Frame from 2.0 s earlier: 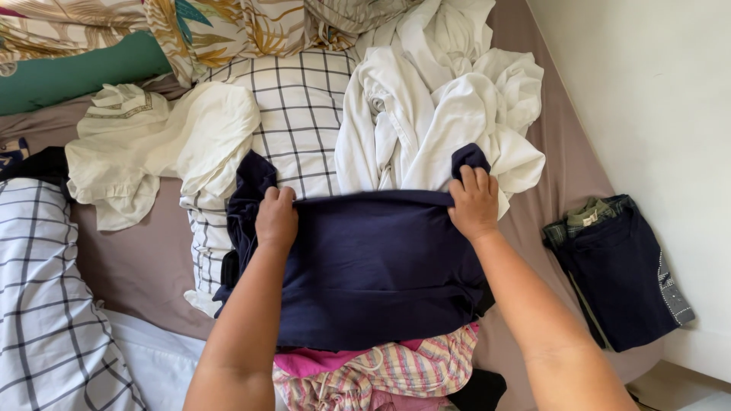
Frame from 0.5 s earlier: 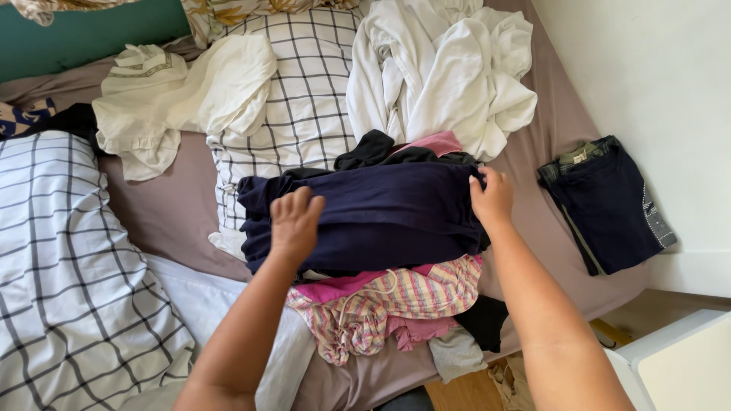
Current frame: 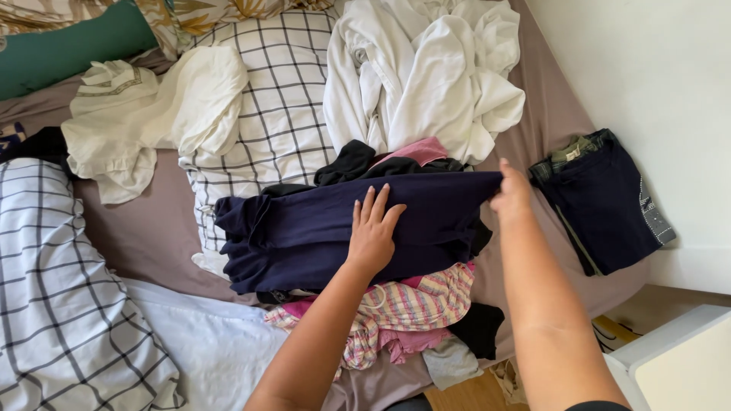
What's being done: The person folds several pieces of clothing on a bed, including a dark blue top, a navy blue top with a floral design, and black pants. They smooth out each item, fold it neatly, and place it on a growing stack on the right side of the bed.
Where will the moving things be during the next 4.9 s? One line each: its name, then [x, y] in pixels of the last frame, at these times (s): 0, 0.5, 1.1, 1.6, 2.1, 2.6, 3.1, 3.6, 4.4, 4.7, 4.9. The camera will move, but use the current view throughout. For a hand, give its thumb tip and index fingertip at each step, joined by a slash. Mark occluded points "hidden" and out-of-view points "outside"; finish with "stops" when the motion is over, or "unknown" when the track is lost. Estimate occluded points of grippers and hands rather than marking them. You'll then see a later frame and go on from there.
navy top with red flower: [354, 231] [357, 231] [351, 232] [352, 231] [356, 225] [355, 224] [369, 224] [353, 233] [302, 233] [296, 233] [293, 237]
left hand: [385, 228]/[403, 207] [293, 221]/[286, 207] [223, 241]/[211, 232] [213, 245]/[199, 238] [351, 255]/[361, 236] [424, 260]/[442, 226] [445, 272]/[457, 219] [393, 249]/[383, 205] [275, 252]/[264, 227] [283, 239]/[281, 235] [278, 241]/[284, 225]
right hand: [503, 158]/[498, 163] [423, 194]/[426, 192] [350, 231]/[348, 210] [339, 234]/[337, 231] [457, 221]/[464, 227] [464, 223]/[460, 234] [506, 239]/[499, 219] [444, 222]/[458, 184] [335, 215]/[326, 191] [312, 207]/[307, 201] [275, 219]/[270, 212]

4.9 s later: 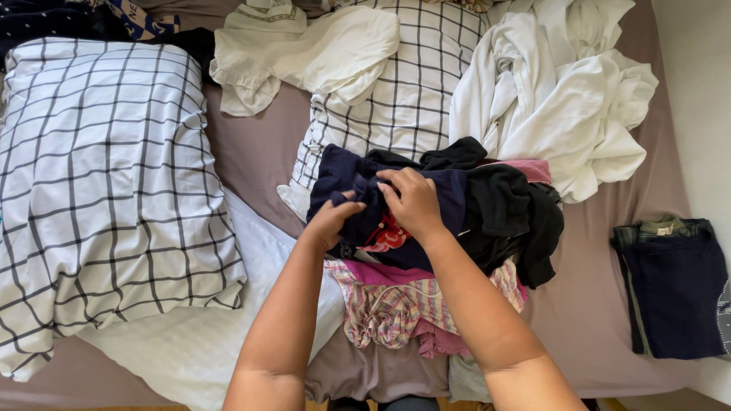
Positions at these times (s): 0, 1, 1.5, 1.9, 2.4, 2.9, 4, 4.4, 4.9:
navy top with red flower: [383, 208] [379, 205] [382, 210] [381, 210] [383, 208] [340, 194] [551, 236] [685, 277] outside
left hand: [363, 207]/[369, 197] [328, 198]/[315, 185] [365, 213]/[357, 200] [370, 208]/[355, 200] [350, 208]/[340, 199] [348, 193]/[364, 210] [475, 211]/[496, 206] [608, 239]/[624, 232] [702, 257]/[722, 258]
right hand: [384, 184]/[382, 176] [432, 203]/[457, 194] [426, 216]/[436, 216] [426, 208]/[434, 205] [424, 204]/[431, 201] [370, 221]/[372, 190] [597, 279]/[597, 271] [692, 307]/[716, 301] outside

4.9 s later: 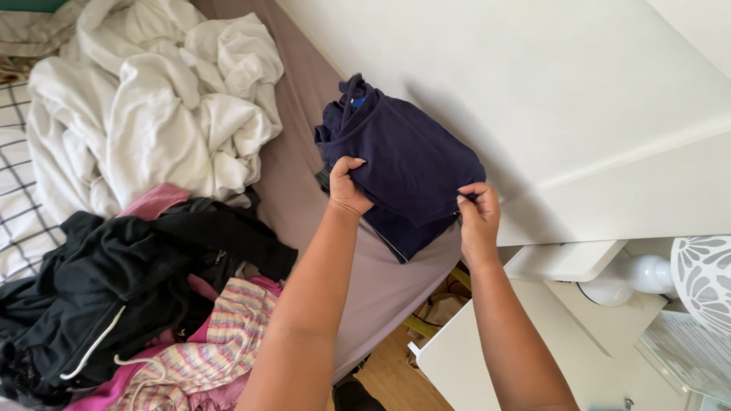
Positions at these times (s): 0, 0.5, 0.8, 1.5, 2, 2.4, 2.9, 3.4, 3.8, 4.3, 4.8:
navy top with red flower: [400, 154] [395, 181] [397, 183] [392, 184] [393, 183] [397, 185] [420, 192] stops
black short-sleeved shirt: [108, 274] [108, 274] [108, 274] [108, 274] [108, 274] [108, 274] [108, 274] [108, 274] [108, 274] [149, 286] [95, 322]
left hand: [359, 161]/[381, 146] [375, 200]/[348, 197] [376, 204]/[360, 199] [380, 219]/[367, 219] [385, 225]/[367, 224] [386, 239]/[368, 228] [327, 237]/[317, 221] [219, 293]/[205, 274] [151, 330]/[138, 308] [145, 332]/[135, 310] [148, 338]/[87, 309]
right hand: [459, 198]/[465, 190] [428, 223]/[436, 209] [435, 221]/[440, 211] [444, 212]/[445, 205] [438, 215]/[453, 220] [438, 223]/[450, 226] [364, 214]/[364, 206] [226, 269]/[226, 258] [163, 288]/[173, 272] [189, 281]/[212, 240] [90, 318]/[92, 306]

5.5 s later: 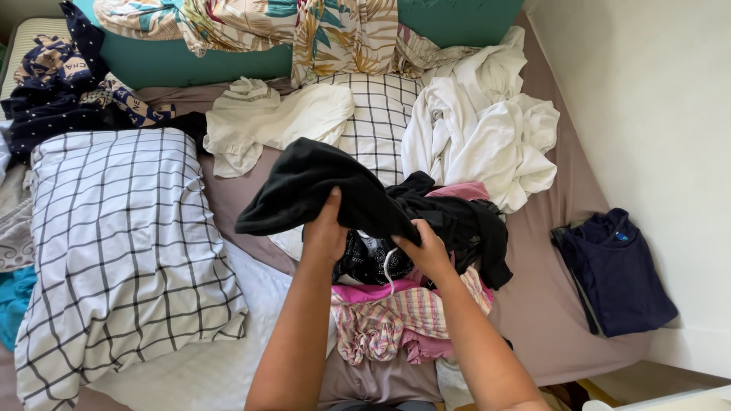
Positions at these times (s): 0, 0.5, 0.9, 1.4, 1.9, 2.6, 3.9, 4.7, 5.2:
black short-sleeved shirt: [340, 194] [381, 223] [369, 206] [385, 223] [376, 217] [405, 228] [397, 180] [401, 187] [405, 200]
left hand: [337, 190]/[339, 183] [377, 259]/[388, 247] [365, 210]/[376, 198] [361, 225]/[351, 246] [381, 215]/[379, 204] [387, 257]/[376, 220] [306, 125]/[322, 130] [309, 262]/[312, 245] [304, 272]/[319, 263]
right hand: [396, 239]/[406, 226] [380, 232]/[362, 224] [415, 257]/[413, 226] [452, 224]/[461, 195] [403, 187]/[398, 171] [452, 202]/[448, 196] [524, 118]/[481, 112] [495, 244]/[497, 244] [526, 265]/[522, 257]

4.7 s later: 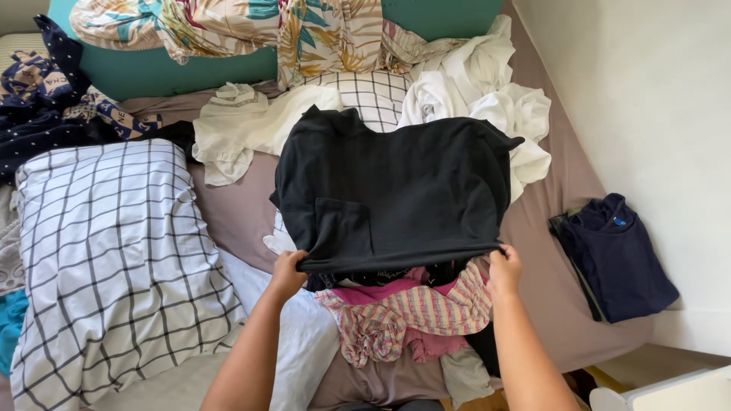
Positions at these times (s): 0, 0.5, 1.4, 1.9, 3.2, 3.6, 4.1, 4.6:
black short-sleeved shirt: [394, 192] [399, 205] [404, 199] [408, 193] [416, 193] [410, 196] [409, 197] [404, 191]
left hand: [305, 273]/[307, 256] [301, 284]/[316, 274] [312, 260]/[314, 260] [298, 240]/[289, 218] [311, 251]/[310, 242] [312, 252]/[307, 244] [315, 257]/[300, 234] [320, 219]/[317, 214]
right hand: [492, 244]/[494, 244] [524, 263]/[520, 256] [505, 245]/[501, 240] [506, 218]/[500, 208] [522, 185]/[522, 179] [524, 192]/[525, 189] [508, 191]/[513, 181] [364, 204]/[364, 205]

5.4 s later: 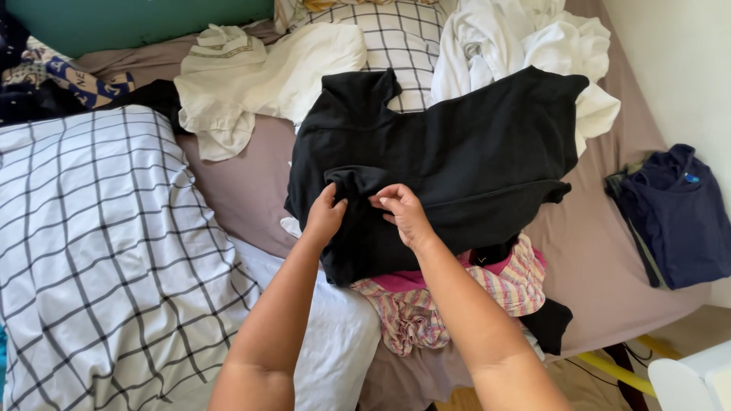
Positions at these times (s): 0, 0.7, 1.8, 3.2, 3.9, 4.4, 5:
black short-sleeved shirt: [432, 171] [429, 172] [428, 170] [408, 169] [411, 182] [421, 187] [408, 199]
left hand: [348, 199]/[345, 189] [344, 241]/[352, 225] [346, 254]/[352, 251] [315, 138]/[276, 139] [307, 142]/[302, 146] [275, 169]/[285, 171] [318, 225]/[278, 188]
right hand: [382, 200]/[382, 197] [399, 205]/[402, 199] [446, 219]/[461, 208] [461, 113]/[466, 93] [469, 111]/[477, 102] [522, 125]/[526, 131] [512, 165]/[519, 148]

